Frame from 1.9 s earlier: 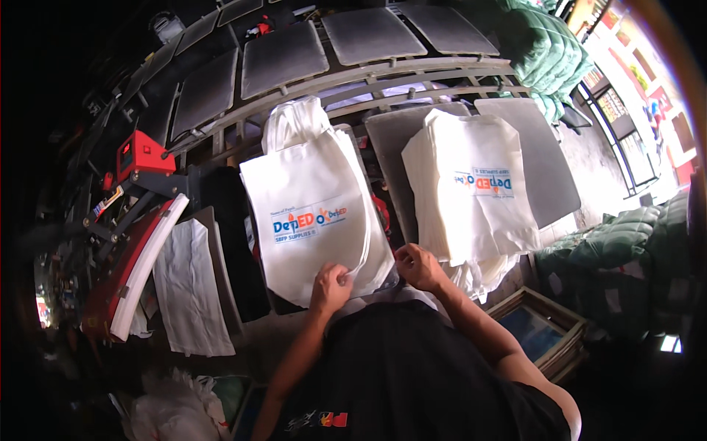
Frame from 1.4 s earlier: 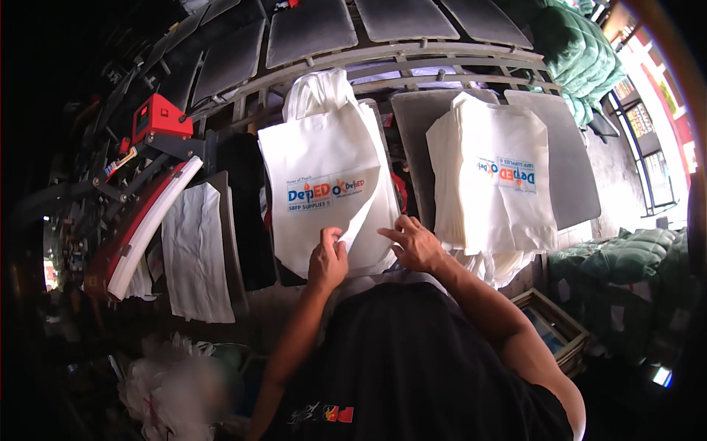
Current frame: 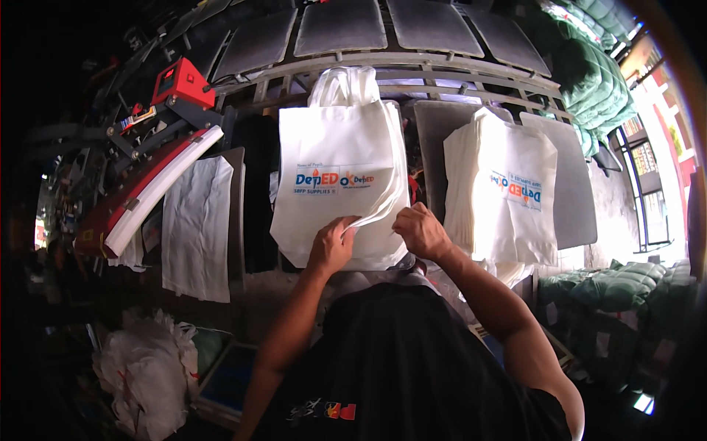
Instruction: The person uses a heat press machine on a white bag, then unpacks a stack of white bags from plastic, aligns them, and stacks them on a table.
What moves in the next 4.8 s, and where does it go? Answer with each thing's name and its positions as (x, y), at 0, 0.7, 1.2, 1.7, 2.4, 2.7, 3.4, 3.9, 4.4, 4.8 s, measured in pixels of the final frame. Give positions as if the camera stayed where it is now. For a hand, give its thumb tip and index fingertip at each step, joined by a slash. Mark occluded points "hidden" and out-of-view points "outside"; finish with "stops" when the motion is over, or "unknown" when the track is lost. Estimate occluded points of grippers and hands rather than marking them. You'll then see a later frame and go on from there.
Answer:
left hand: (352, 228)/(355, 218) (361, 236)/(357, 223) (368, 240)/(364, 225) (356, 231)/(358, 223) (370, 242)/(357, 220) (354, 233)/(355, 221) (370, 240)/(363, 223) (359, 229)/(358, 219) stops
right hand: (402, 231)/(398, 230) (400, 232)/(400, 226) (399, 226)/(399, 215) (408, 230)/(404, 228) (399, 217)/(400, 214) (401, 218)/(408, 200) (390, 221)/(407, 207) (410, 228)/(410, 209) (391, 230)/(389, 227) (395, 243)/(396, 227)

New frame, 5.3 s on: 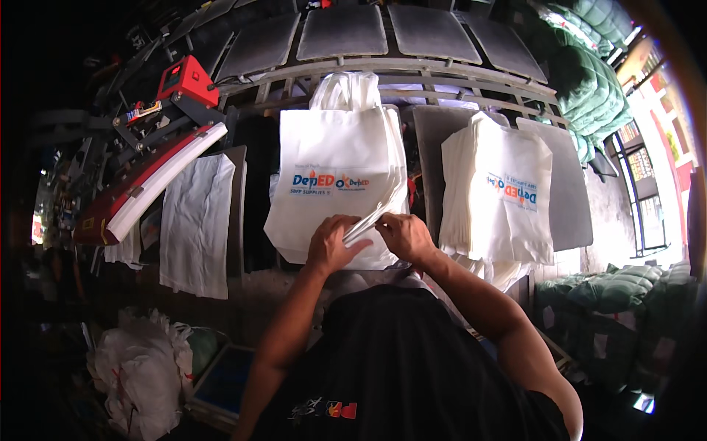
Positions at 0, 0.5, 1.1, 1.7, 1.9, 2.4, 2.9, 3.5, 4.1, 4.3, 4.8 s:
right hand: (381, 231)/(384, 227) (382, 245)/(387, 244) (391, 247)/(390, 242) (400, 240)/(402, 228) (400, 250)/(394, 241) (396, 245)/(392, 236) (392, 238)/(393, 236) (394, 252)/(388, 240) (386, 232)/(388, 225) (386, 231)/(388, 222) (397, 251)/(394, 245)

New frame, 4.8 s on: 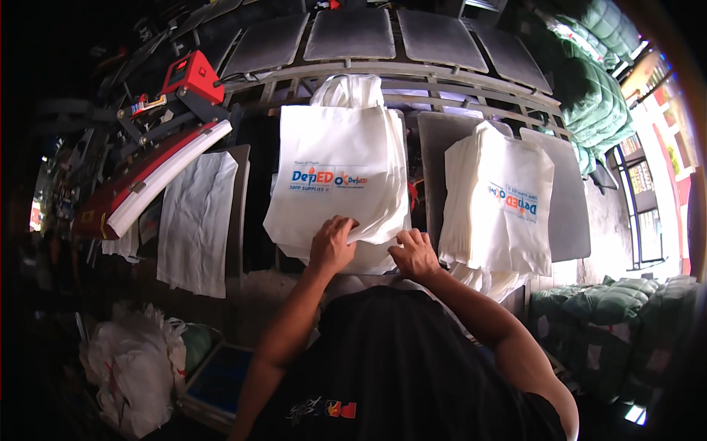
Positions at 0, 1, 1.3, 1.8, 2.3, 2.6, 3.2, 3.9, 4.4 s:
right hand: (396, 257)/(393, 251) (379, 260)/(379, 253) (382, 261)/(383, 256) (381, 242)/(381, 240) (391, 263)/(383, 254) (390, 253)/(387, 248) (392, 261)/(390, 252) (399, 259)/(394, 253) (401, 241)/(401, 237)

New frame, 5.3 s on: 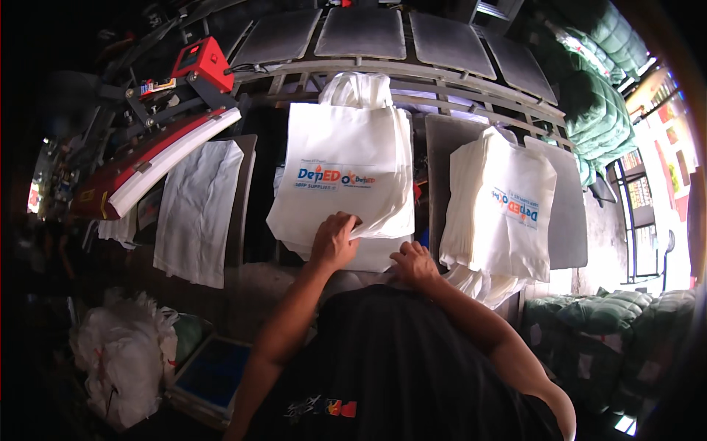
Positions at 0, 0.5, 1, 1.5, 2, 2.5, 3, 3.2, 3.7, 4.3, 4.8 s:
stack of white printed tote bags: (344, 178) (344, 178) (342, 177) (342, 177) (341, 186) (348, 188) (351, 184) (352, 184) (360, 169) stops
left hand: (354, 235)/(355, 225) (354, 236)/(356, 224) (353, 237)/(353, 227) (350, 233)/(349, 222) (353, 251)/(343, 231) (304, 209)/(294, 204) (297, 218)/(292, 207) (295, 197)/(284, 178) (468, 188)/(467, 180) (479, 168)/(482, 166) (483, 176)/(481, 170)
right hand: (393, 266)/(394, 258) (386, 256)/(389, 243) (381, 244)/(383, 239) (381, 255)/(385, 251) (411, 247)/(416, 248) (390, 204)/(406, 205) (390, 216)/(407, 208) (441, 202)/(451, 194) (532, 215)/(540, 209) (535, 192)/(538, 183) (504, 154)/(498, 149)

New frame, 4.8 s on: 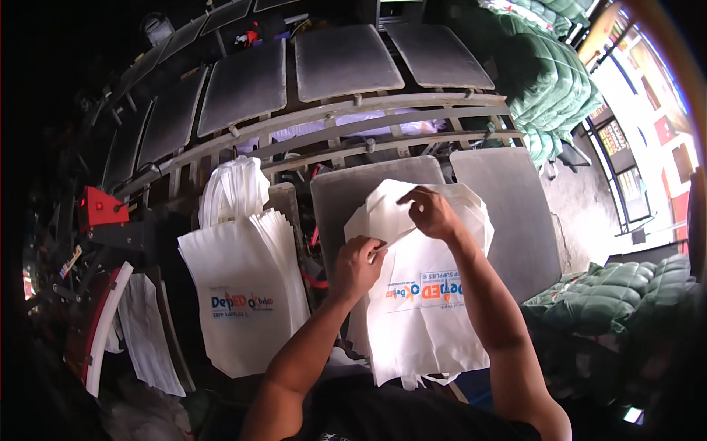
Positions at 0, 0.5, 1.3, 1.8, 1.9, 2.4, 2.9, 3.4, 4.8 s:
left hand: (384, 251)/(379, 245) (385, 247)/(380, 241) (389, 252)/(387, 247) (396, 253)/(392, 246) (396, 252)/(388, 246) (400, 253)/(389, 242) (401, 263)/(395, 256) (386, 257)/(382, 251) (391, 255)/(388, 245)
right hand: (410, 211)/(400, 206) (395, 198)/(388, 190) (406, 211)/(407, 211) (393, 195)/(392, 189) (399, 198)/(400, 193) (410, 202)/(409, 200) (394, 200)/(376, 186) (393, 216)/(394, 213) (405, 219)/(402, 215)

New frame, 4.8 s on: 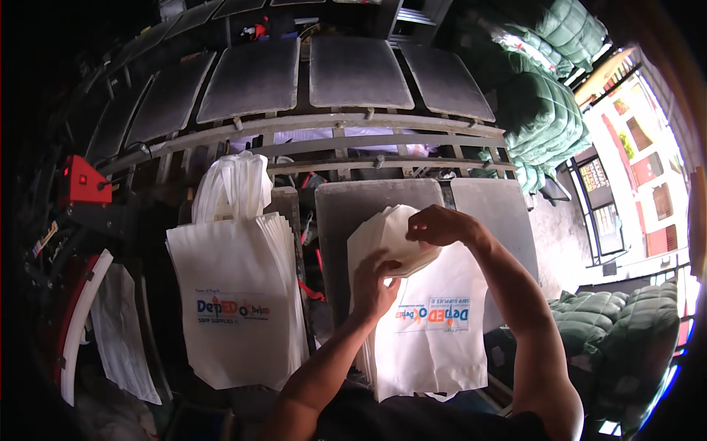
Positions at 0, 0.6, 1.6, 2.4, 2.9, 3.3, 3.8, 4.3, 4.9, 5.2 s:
left hand: (396, 273)/(396, 263) (400, 284)/(403, 276) (398, 270)/(396, 257) (402, 280)/(405, 266) (402, 283)/(405, 268) (403, 274)/(398, 260) (404, 278)/(401, 266) (403, 278)/(397, 258) (407, 282)/(402, 266) (411, 287)/(416, 272)
right hand: (412, 239)/(408, 235) (401, 225)/(392, 212) (411, 234)/(408, 231) (409, 231)/(407, 226) (399, 222)/(392, 214) (409, 231)/(408, 229) (396, 225)/(393, 221) (409, 235)/(404, 231) (408, 231)/(409, 228) (411, 221)/(405, 214)

